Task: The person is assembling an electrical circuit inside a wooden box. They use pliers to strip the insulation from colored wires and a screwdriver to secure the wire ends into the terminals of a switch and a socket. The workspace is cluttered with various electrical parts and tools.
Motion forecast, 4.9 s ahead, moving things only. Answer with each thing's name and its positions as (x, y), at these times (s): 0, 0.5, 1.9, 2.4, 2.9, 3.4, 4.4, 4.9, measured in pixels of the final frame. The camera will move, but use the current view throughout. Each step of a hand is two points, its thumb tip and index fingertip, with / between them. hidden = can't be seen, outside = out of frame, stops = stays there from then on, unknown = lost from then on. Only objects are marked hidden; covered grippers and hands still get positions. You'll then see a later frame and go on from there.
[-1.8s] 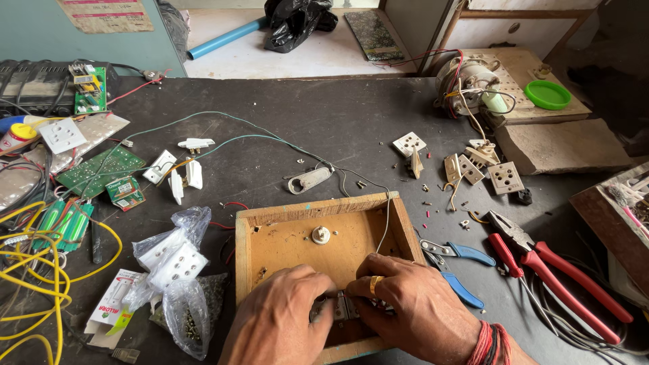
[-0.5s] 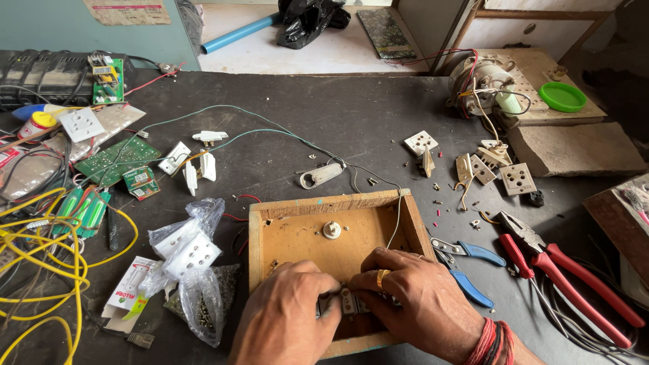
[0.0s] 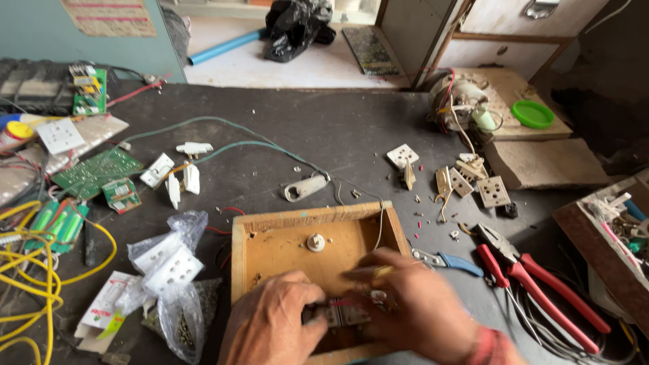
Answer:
red-handled screwdriver: (495, 270) (485, 245) (353, 278) (351, 281) (336, 285) (344, 283) (347, 290) (340, 291)
left hand: (323, 317)/(319, 299) (320, 313)/(313, 304) (327, 321)/(317, 308) (326, 318)/(317, 305) (321, 320)/(311, 319) (320, 317)/(312, 312) (330, 317)/(317, 310) (323, 318)/(309, 318)
right hand: (370, 319)/(350, 286) (489, 261)/(496, 238) (355, 299)/(350, 240) (350, 300)/(346, 241) (346, 306)/(331, 259) (364, 300)/(339, 253) (350, 300)/(341, 253) (352, 298)/(342, 251)

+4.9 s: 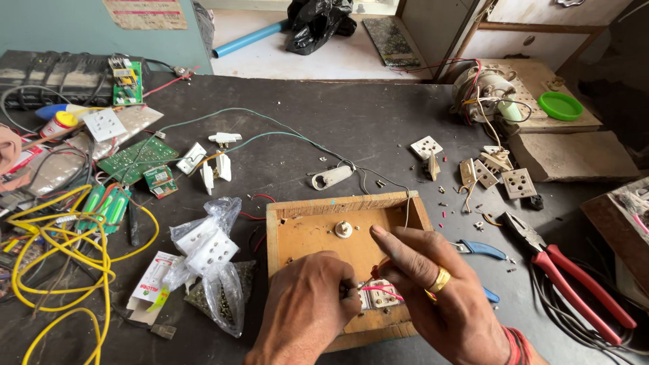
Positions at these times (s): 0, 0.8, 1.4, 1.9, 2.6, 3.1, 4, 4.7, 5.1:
red-handled screwdriver: (378, 270) hidden hidden (524, 266) stops
twisted red and yellow wire: (431, 296) (431, 296) (431, 296) (451, 298) (436, 266) (435, 253) (423, 254) (417, 229) (425, 236)
short red wire lead: (380, 289) (380, 289) (380, 289) (380, 289) (397, 295) (394, 291) (392, 293) (389, 289) (382, 284)
left hand: (354, 298)/(341, 297) (355, 300)/(345, 289) (358, 288)/(352, 284) (362, 291)/(356, 281) (396, 272)/(394, 260) (400, 263)/(398, 251) (398, 266)/(391, 257) (387, 251)/(383, 239) (389, 305)/(404, 295)
right hand: (387, 278)/(381, 232) (407, 266)/(403, 227) (483, 242)/(478, 235) (456, 316)/(454, 296) (439, 288)/(422, 265) (442, 279)/(434, 258) (440, 272)/(432, 255) (423, 264)/(408, 238) (452, 230)/(428, 221)

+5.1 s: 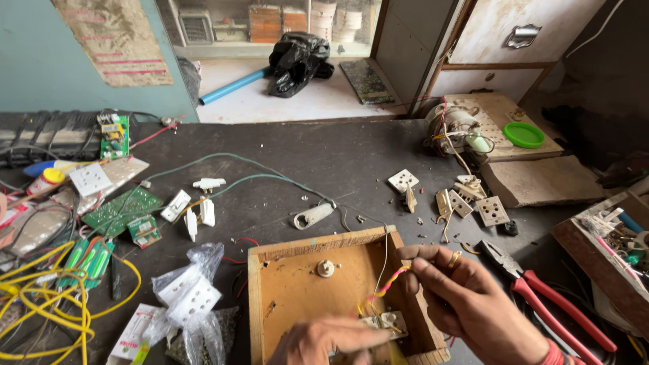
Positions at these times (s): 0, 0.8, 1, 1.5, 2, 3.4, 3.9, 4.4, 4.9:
twisted red and yellow wire: (390, 281) (346, 243) (313, 263) (331, 231) (306, 248) (294, 286) (303, 275) (298, 274) (301, 263)
short red wire lead: (364, 326) (353, 316) (353, 314) (349, 311) hidden (351, 311) (353, 315) (351, 313) (349, 311)
left hand: (371, 348)/(386, 337) (355, 285)/(345, 281) (347, 282)/(351, 284) (347, 277)/(342, 272) (346, 281)/(342, 288) (339, 268)/(321, 236) (346, 270)/(322, 237) (344, 268)/(336, 299) (340, 271)/(350, 273)
right hand: (427, 267)/(405, 259) (372, 304)/(367, 290) (376, 288)/(370, 271) (344, 331)/(324, 301) (341, 322)/(345, 292) (377, 276)/(380, 277) (356, 301)/(354, 292) (350, 314)/(341, 291) (358, 292)/(349, 284)

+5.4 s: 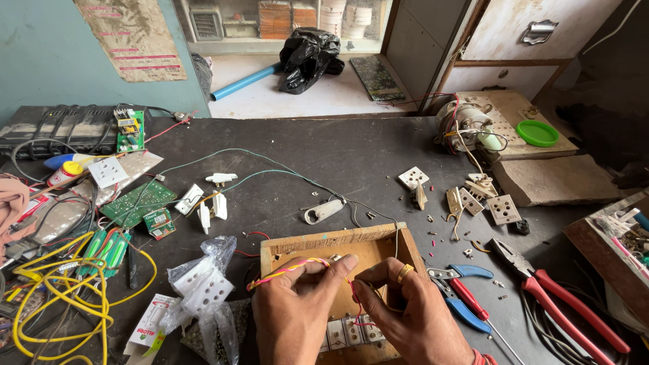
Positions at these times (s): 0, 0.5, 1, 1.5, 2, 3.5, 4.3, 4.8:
red-handled pliers: (538, 284) (538, 284) (538, 284) (538, 284) (538, 284) (383, 207) (374, 182) (376, 238)
twisted red and yellow wire: (296, 265) (295, 256) (322, 220) (321, 209) (305, 232) (309, 239) (344, 239) (331, 218)
short red wire lead: (359, 307) (349, 296) (346, 292) (342, 300) (345, 305) (346, 302) stops
left hand: (347, 263)/(330, 280) (332, 257)/(324, 231) (337, 251)/(335, 248) (335, 256)/(329, 252) (334, 256)/(332, 254) (339, 252)/(338, 255) (338, 251)/(334, 257) (340, 250)/(340, 252)
right hand: (356, 291)/(361, 288) (359, 266)/(359, 259) (348, 255)/(348, 241) (345, 252)/(353, 243) (360, 247)/(360, 234) (365, 239)/(364, 211) (363, 197)/(373, 185) (348, 265)/(364, 244)

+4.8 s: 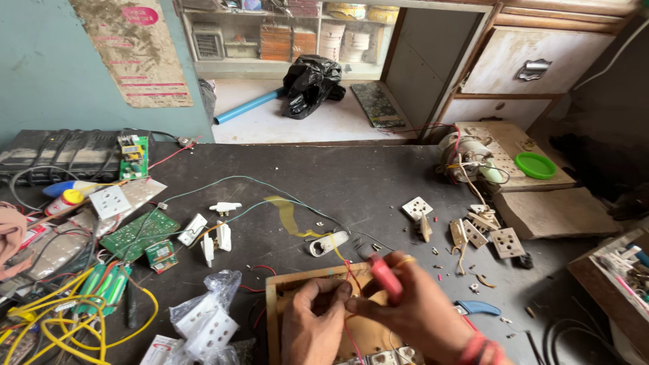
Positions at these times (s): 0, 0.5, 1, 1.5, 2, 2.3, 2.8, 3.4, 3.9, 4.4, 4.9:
red-handled pliers: (384, 276) (411, 248) (404, 308) (400, 301) (389, 297) (390, 297) (395, 301) (502, 290) (489, 289) stops
blue-handled wire stripper: (469, 308) (469, 308) (469, 308) (469, 308) (469, 308) (469, 308) (469, 308) (469, 308) (475, 318) (464, 302) (449, 282)
twisted red and yellow wire: (337, 250) (337, 255) (337, 259) (329, 259) (325, 260) (324, 261) (331, 258) (452, 220) (444, 220) stops
left hand: (346, 286)/(345, 288) (344, 286)/(344, 284) (346, 285)/(342, 284) (348, 286)/(340, 290) (345, 287)/(339, 290) (346, 285)/(340, 290) (345, 286)/(339, 290) (348, 299)/(340, 294) (340, 296)/(335, 300) stops
right hand: (356, 304)/(371, 280) (404, 259)/(419, 261) (403, 321)/(435, 328) (397, 314)/(431, 324) (393, 313)/(409, 306) (392, 311)/(418, 308) (391, 311)/(420, 314) (484, 299)/(506, 283) (508, 290)/(495, 280) (503, 294)/(507, 282) (502, 311)/(499, 283)

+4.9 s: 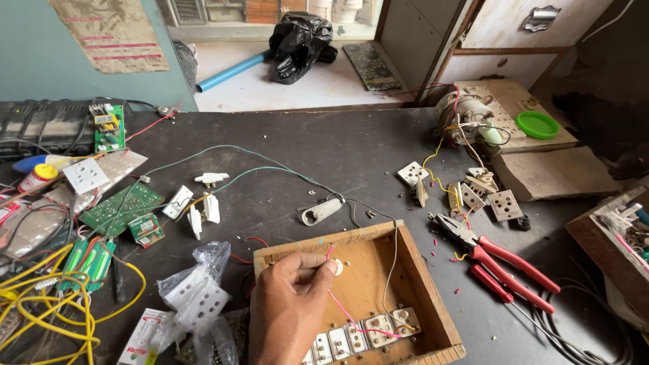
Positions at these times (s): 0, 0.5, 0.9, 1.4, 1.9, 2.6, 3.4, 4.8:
blue-handled wire stripper: (438, 249) (419, 231) (374, 262) (365, 267) (369, 272) (369, 266) (366, 269) (362, 276)
short red wire lead: (343, 309) (339, 304) (339, 296) (342, 302) (345, 258) (349, 302) (343, 302) (343, 320)
left hand: (334, 262)/(325, 267) (335, 262)/(333, 260) (336, 259)/(334, 258) (341, 263)/(340, 263) (346, 264)/(346, 268) (350, 262)/(345, 262) (336, 257)/(344, 264) (340, 271)/(345, 279)
right hand: (496, 272)/(494, 244) (405, 243)/(410, 215) (374, 277)/(369, 242) (363, 282)/(365, 249) (365, 284)/(374, 271) (363, 273)/(372, 260) (362, 279)/(371, 253) (357, 287)/(374, 285)

